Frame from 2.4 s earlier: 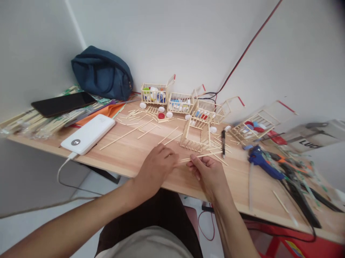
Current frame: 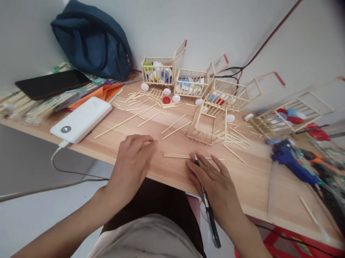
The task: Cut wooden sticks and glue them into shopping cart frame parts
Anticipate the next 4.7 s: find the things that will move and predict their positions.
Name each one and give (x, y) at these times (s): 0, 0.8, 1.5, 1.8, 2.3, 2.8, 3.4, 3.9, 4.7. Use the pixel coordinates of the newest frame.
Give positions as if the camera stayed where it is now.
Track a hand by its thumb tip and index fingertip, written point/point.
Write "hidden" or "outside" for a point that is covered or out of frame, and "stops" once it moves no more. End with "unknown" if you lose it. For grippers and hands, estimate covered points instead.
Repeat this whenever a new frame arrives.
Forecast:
long wooden stick: (193, 157) (199, 158) stops
short wooden stick: (176, 156) (188, 158) (194, 158) hidden hidden hidden hidden hidden hidden
black pen: (208, 204) (205, 206) (250, 178) (255, 189) (250, 187) (250, 186) (249, 186) (249, 187) (246, 186)
left hand: (151, 156)/(163, 146) (180, 166)/(186, 162) (184, 159)/(187, 159) (185, 158)/(189, 157) (185, 157)/(189, 157) (186, 157)/(190, 157) (187, 156)/(190, 156) stops
right hand: (193, 173)/(187, 164) (193, 174)/(187, 162) (215, 155)/(208, 156) (208, 161)/(207, 162) (206, 160)/(204, 162) stops

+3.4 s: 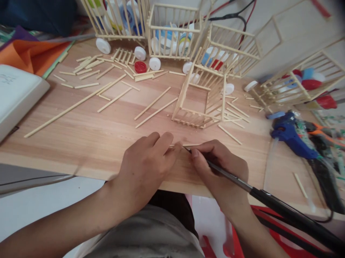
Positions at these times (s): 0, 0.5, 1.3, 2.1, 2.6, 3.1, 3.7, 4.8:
long wooden stick: (189, 145) (189, 145) (188, 146) (192, 147) (190, 147) (189, 147) (189, 145) (205, 128)
short wooden stick: hidden hidden hidden (178, 149) (177, 151) (177, 153) (173, 155) (173, 155)
black pen: (256, 193) (256, 194) (253, 195) (266, 193) (217, 172) (222, 166) (224, 164) (236, 135)
left hand: (169, 148)/(175, 146) (170, 147)/(174, 146) (171, 147)/(175, 148) (167, 150)/(172, 150) (167, 150)/(170, 150) (168, 150)/(172, 150) (168, 146)/(170, 149) (174, 138)/(184, 135)
right hand: (195, 152)/(194, 156) (194, 152)/(193, 155) (193, 152)/(192, 154) (230, 151)/(230, 138) (210, 151)/(204, 146) (211, 146)/(207, 147) (215, 144)/(210, 144) (309, 125)/(299, 109)

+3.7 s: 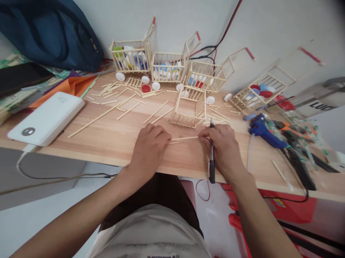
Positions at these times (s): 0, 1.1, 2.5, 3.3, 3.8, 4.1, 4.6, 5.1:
long wooden stick: (184, 138) (192, 122) (194, 121) (193, 123) (194, 126) (194, 130) (221, 144) (229, 156)
black pen: (212, 152) (221, 132) stops
black cutting pliers: (322, 164) (322, 164) (320, 153) outside outside (302, 170) (211, 181) (215, 180)
left hand: (169, 138)/(171, 142) (172, 130)/(180, 129) (173, 130)/(177, 129) (173, 130)/(179, 129) (172, 135)/(181, 133) (171, 140)/(178, 140) (192, 157)/(195, 158) (197, 163)/(202, 168)
right hand: (202, 136)/(200, 137) (264, 119)/(257, 109) (305, 135)/(310, 135) outside unknown

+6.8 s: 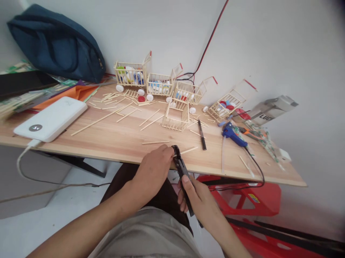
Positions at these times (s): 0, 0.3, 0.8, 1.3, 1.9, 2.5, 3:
long wooden stick: (184, 152) (183, 152) (181, 151) (179, 150) (178, 149) stops
black cutting pliers: (182, 171) (181, 170) (179, 169) (178, 167) (177, 167) (177, 166) (175, 165)
left hand: (170, 156)/(174, 160) (169, 158)/(172, 161) (165, 157)/(169, 158) (163, 157)/(167, 159) (156, 161)/(164, 160) (155, 161)/(164, 159) (156, 162)/(166, 158)
right hand: (183, 177)/(178, 192) (182, 175)/(178, 192) (180, 175)/(179, 193) (178, 172)/(180, 194) (171, 175)/(183, 197) (170, 174)/(183, 197) (171, 172)/(183, 196)

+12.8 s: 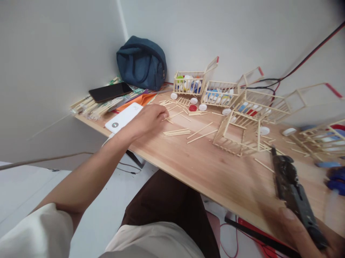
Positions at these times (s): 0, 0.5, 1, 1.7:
black cutting pliers: hidden hidden (264, 145) (212, 111)
left hand: (165, 116)/(168, 120) (164, 136)/(167, 130) (166, 136)/(167, 128) (164, 147)/(166, 133)

